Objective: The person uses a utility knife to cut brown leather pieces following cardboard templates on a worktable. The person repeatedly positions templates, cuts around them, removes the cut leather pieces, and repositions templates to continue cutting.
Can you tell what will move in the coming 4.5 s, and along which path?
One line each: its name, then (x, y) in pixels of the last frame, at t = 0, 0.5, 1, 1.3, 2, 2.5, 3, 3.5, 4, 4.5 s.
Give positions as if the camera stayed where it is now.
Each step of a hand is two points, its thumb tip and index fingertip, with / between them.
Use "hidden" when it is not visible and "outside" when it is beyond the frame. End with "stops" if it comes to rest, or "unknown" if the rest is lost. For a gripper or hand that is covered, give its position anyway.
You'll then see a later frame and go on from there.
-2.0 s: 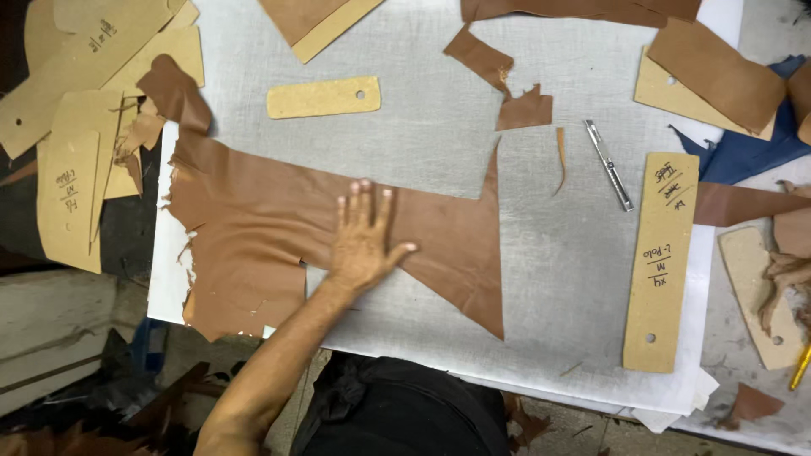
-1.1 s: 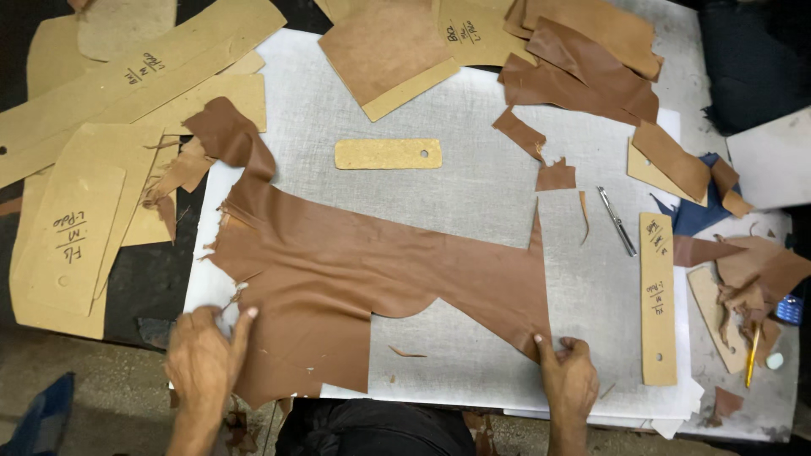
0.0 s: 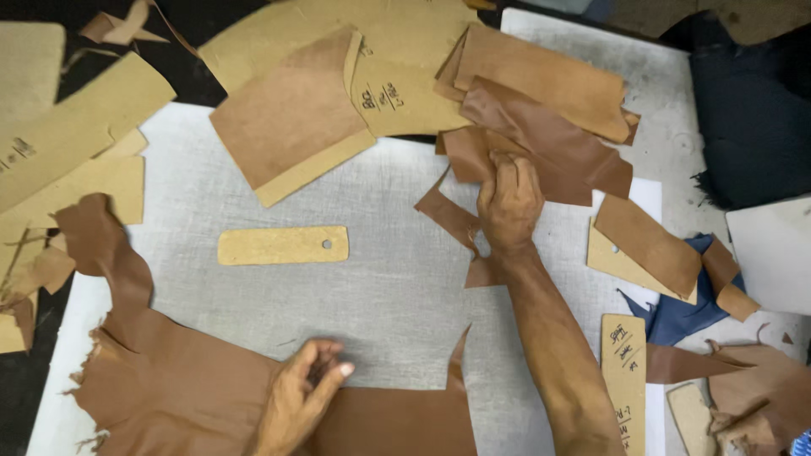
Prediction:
large irregular brown leather piece: (260, 399) (260, 399) (260, 399) (260, 399) (260, 399) (260, 399) (286, 408) (286, 401) (298, 403) (303, 406)
brown leather strip: (520, 162) (395, 292) (437, 289) (423, 300) (401, 288) (505, 169) stops
brown leather strip: hidden (387, 298) (383, 290) (383, 290) (403, 294) (535, 161) hidden hidden hidden hidden
left hand: (347, 363)/(338, 345) (254, 338)/(259, 316) (359, 395)/(362, 388) (325, 347)/(333, 329) (324, 314)/(309, 316) (281, 257)/(263, 218) (138, 393)/(115, 403) (189, 407)/(166, 425) outside outside
right hand: (494, 178)/(491, 159) (412, 340)/(401, 322) (508, 248)/(517, 249) (518, 277)/(522, 277) (483, 260)/(487, 257) (603, 315)/(614, 307) (482, 442)/(502, 445) (531, 444)/(547, 453) (520, 396)/(532, 388) (501, 351)/(530, 339)

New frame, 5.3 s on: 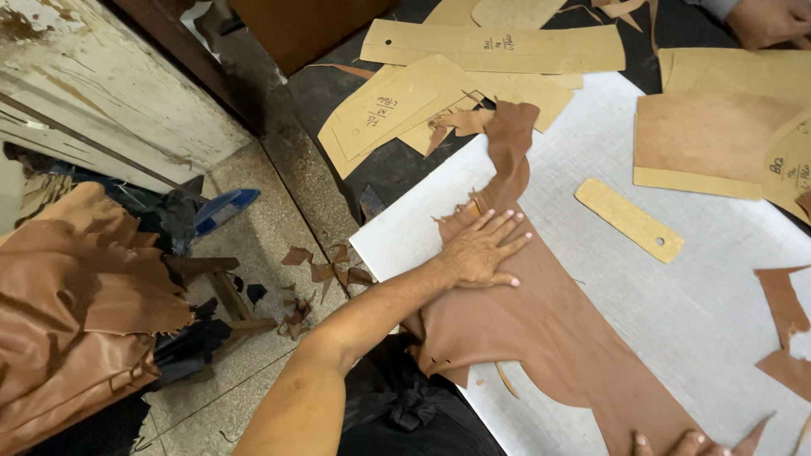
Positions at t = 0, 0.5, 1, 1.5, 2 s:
large irregular brown leather piece: (539, 310) (550, 322) (564, 332) stops
wide cardboard template marked BX2: (412, 101) (397, 115) (451, 90) (637, 426) (631, 428)
small rectangular cardboard template: (384, 111) (374, 125) (406, 143) (434, 176) (434, 176)
left hand: (517, 285)/(528, 234) (379, 138)/(365, 114) (404, 109)/(403, 108) (607, 358)/(623, 339) (536, 376)/(559, 361)

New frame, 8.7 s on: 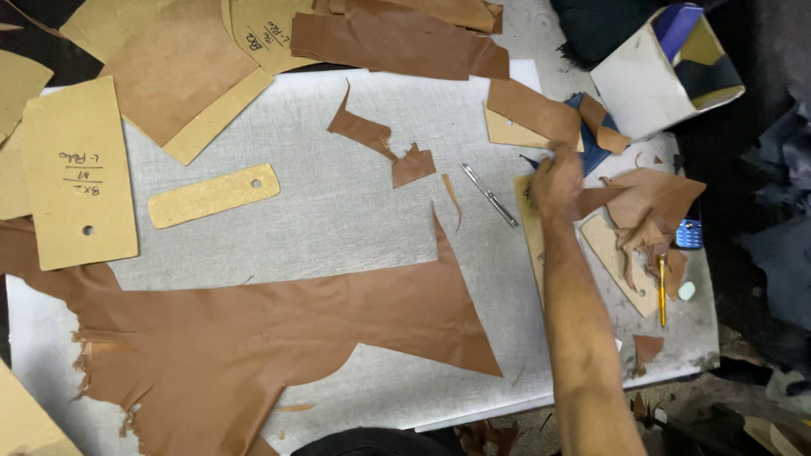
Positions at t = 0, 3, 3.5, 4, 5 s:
small rectangular cardboard template: (28, 415) (28, 415) (28, 415) (28, 415) (124, 345)
small cardboard template marked F/S: (522, 130) hidden (552, 245) (552, 245) (534, 240)

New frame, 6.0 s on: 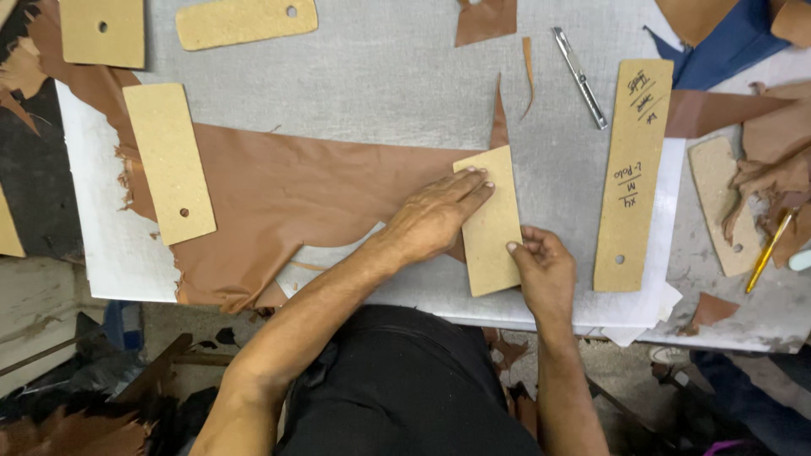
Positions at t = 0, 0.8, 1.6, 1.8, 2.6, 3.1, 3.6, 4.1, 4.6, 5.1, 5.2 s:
small cardboard template marked F/S: (489, 220) (442, 221) (486, 225) (480, 225) (458, 224) (454, 222) (453, 222) (474, 207) (465, 212) (471, 215) (471, 222)
silver utility knife: (579, 77) (579, 77) (579, 77) (579, 77) (579, 77) (579, 77) (579, 77) (579, 77) (568, 61) (628, 206) (599, 224)
left hand: (464, 207)/(482, 181) (348, 217)/(362, 199) (415, 231)/(419, 204) (444, 239)/(462, 214) (399, 242)/(406, 212) (401, 233)/(396, 208) (400, 233)/(396, 209) (424, 224)/(420, 205) (457, 264)/(471, 211) (460, 275)/(480, 219) (462, 288)/(486, 235)
right hand: (522, 245)/(528, 231) (458, 261)/(455, 257) (515, 243)/(518, 227) (518, 243)/(520, 228) (495, 285)/(503, 271) (489, 274)/(498, 263) (490, 277)/(496, 268) (509, 252)/(517, 245) (590, 86)/(590, 73) (624, 211)/(658, 192) (597, 231)/(635, 200)

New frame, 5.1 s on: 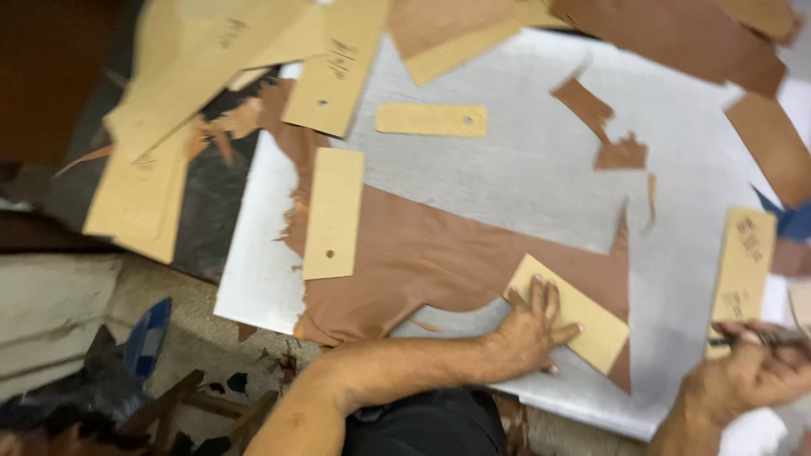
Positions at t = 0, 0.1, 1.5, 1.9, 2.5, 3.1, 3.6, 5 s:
small cardboard template marked F/S: (568, 314) (568, 320) (554, 323) (557, 322) (563, 333) (571, 341) (577, 274) (510, 178)
silver utility knife: (754, 338) (730, 349) (668, 381) (626, 369) (551, 421) (513, 311) (606, 364) (623, 209)
tan rectangular leather piece: (770, 155) (770, 155) (770, 155) (770, 155) (770, 155) (770, 155) (770, 155) (571, 196)
left hand: (554, 371)/(580, 320) (554, 384)/(584, 336) (545, 390)/(570, 348) (552, 384)/(596, 349) (576, 320)/(572, 321) (581, 321)/(594, 332) (535, 272)/(582, 250) (531, 191)/(533, 183)
right hand: (731, 342)/(768, 331) (708, 356)/(750, 335) (657, 393)/(655, 374) (610, 381)/(620, 370) (563, 442)/(560, 422) (500, 313)/(506, 316) (589, 364)/(598, 378) (613, 215)/(602, 194)

